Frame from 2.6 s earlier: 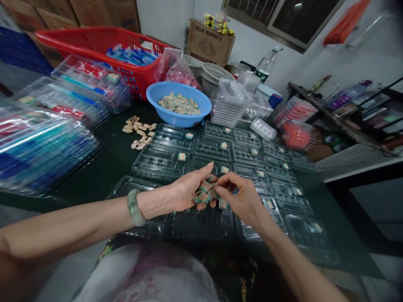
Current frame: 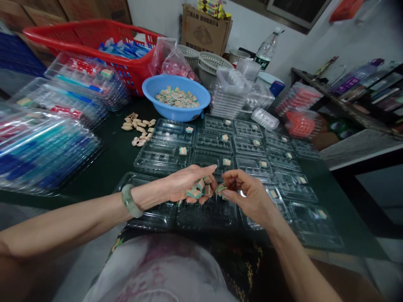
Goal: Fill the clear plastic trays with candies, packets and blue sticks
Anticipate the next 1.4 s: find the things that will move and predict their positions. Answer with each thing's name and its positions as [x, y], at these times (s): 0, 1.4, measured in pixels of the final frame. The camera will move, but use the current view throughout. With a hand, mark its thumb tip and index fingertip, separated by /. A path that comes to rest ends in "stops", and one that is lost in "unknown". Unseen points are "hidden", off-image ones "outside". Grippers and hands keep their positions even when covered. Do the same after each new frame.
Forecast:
striped candy: [221, 190] [229, 182]
left hand: [217, 168]/[218, 192] [217, 180]/[217, 175]
right hand: [224, 192]/[221, 182] [232, 185]/[232, 181]

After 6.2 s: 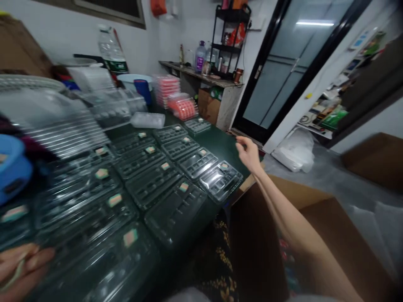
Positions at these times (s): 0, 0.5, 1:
right hand: [236, 144]/[234, 138] [242, 174]/[244, 166] [222, 201]/[225, 186]

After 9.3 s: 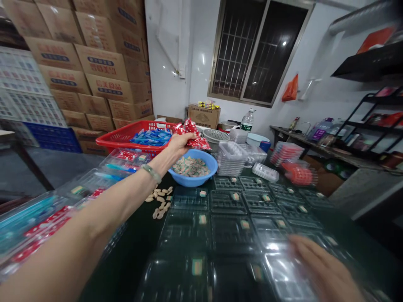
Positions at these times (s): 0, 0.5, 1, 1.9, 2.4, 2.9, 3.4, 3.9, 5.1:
bunch of red patterned packets: [191, 135] [189, 219] [136, 250] [165, 285] [156, 282] [142, 275] [144, 292] [117, 282] [170, 266]
red patterned packet: hidden [213, 232] [197, 200] [188, 194] stops
red patterned packet: hidden hidden hidden [168, 252] [197, 203] [180, 224] [182, 222] stops
red patterned packet: hidden hidden hidden hidden hidden hidden [175, 213] [183, 252] hidden
blue patterned packet: hidden hidden hidden hidden hidden hidden [153, 252] [129, 250] [179, 240]
left hand: [194, 133]/[194, 134] [202, 222]/[198, 210] [144, 250]/[141, 235] [172, 282]/[169, 269] [160, 283]/[164, 262] [148, 271]/[151, 252] [149, 285]/[152, 266] [124, 278]/[126, 261] [177, 265]/[174, 256]

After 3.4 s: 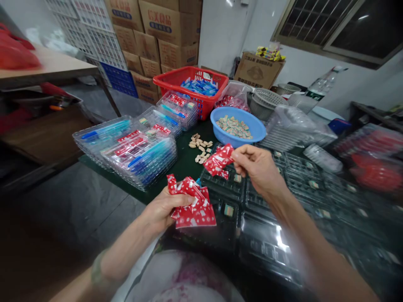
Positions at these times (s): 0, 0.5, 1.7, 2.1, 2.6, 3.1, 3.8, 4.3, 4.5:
bunch of red patterned packets: [191, 204] [173, 189] [211, 196] [234, 215] [239, 220] [236, 213] [230, 205] [234, 200] [232, 199]
red patterned packet: [219, 159] [218, 191] hidden [195, 197] stops
red patterned packet: hidden hidden [276, 232] [257, 226] stops
red patterned packet: hidden hidden hidden hidden [262, 221] [260, 187] stops
red patterned packet: hidden hidden hidden hidden hidden hidden [269, 169] [259, 163] [258, 162]
blue patterned packet: [198, 181] [180, 173] [222, 182] [247, 196] [253, 201] [249, 196] [248, 203] [251, 196] [250, 194]
left hand: [195, 201]/[197, 191] [178, 189]/[178, 179] [216, 198]/[215, 191] [249, 218]/[245, 207] [255, 222]/[247, 212] [250, 214]/[247, 207] [245, 200]/[244, 199] [247, 196]/[244, 193] [246, 193]/[245, 189]
right hand: [229, 160]/[230, 165] [226, 194]/[228, 199] [296, 235]/[293, 244] [278, 231]/[268, 232] [279, 220]/[275, 227] [272, 187]/[275, 190] [285, 174]/[282, 177] [265, 157]/[262, 157] [253, 179]/[251, 188]

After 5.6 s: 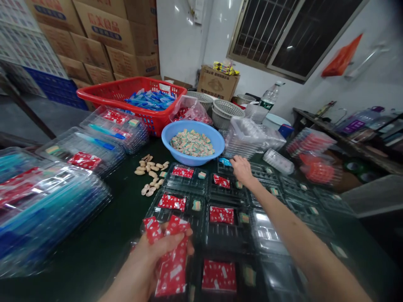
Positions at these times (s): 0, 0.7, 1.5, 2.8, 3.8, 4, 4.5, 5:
bunch of red patterned packets: [170, 253] [188, 269] hidden outside [209, 267] [215, 277] [226, 283] outside
red patterned packet: hidden [199, 238] [261, 167] [266, 171] stops
red patterned packet: hidden hidden hidden hidden [269, 233] [283, 222] [281, 233] [281, 233]
left hand: [185, 232]/[187, 230] [205, 248]/[206, 244] unknown
right hand: [235, 164]/[230, 164] [199, 222]/[195, 220] [266, 161]/[267, 161] [268, 183]/[270, 188] [281, 230]/[284, 245] [288, 214]/[296, 224] [248, 271]/[249, 295] outside

